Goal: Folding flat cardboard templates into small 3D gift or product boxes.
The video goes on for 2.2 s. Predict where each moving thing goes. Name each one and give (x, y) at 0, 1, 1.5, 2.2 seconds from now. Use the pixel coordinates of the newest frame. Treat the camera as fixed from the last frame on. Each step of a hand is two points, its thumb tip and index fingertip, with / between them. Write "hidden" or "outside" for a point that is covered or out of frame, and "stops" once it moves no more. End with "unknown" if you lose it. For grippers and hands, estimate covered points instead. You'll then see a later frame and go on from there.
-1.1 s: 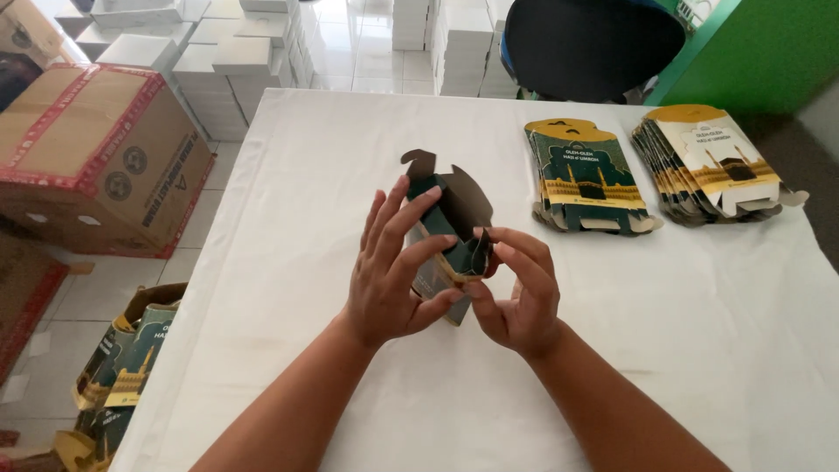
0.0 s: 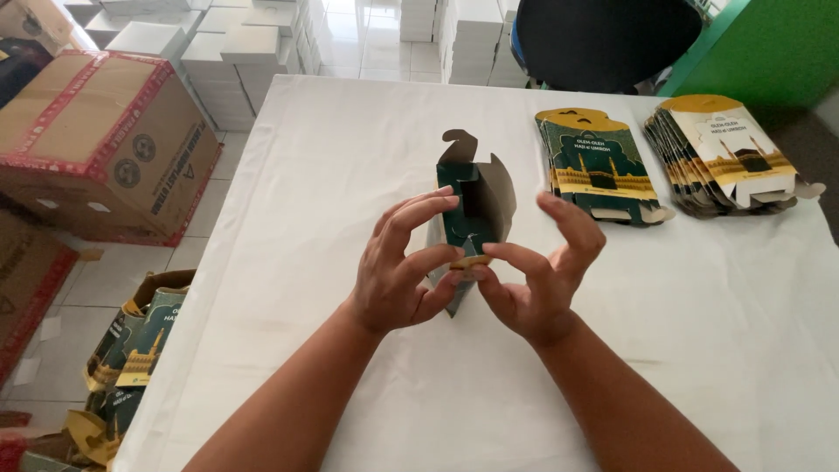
left hand: (461, 268)/(466, 252) (467, 276)/(488, 241) (463, 275)/(471, 259) (471, 258)/(442, 207)
right hand: (475, 264)/(492, 250) (515, 222)/(504, 210) (487, 268)/(518, 237) (480, 289)/(477, 234)

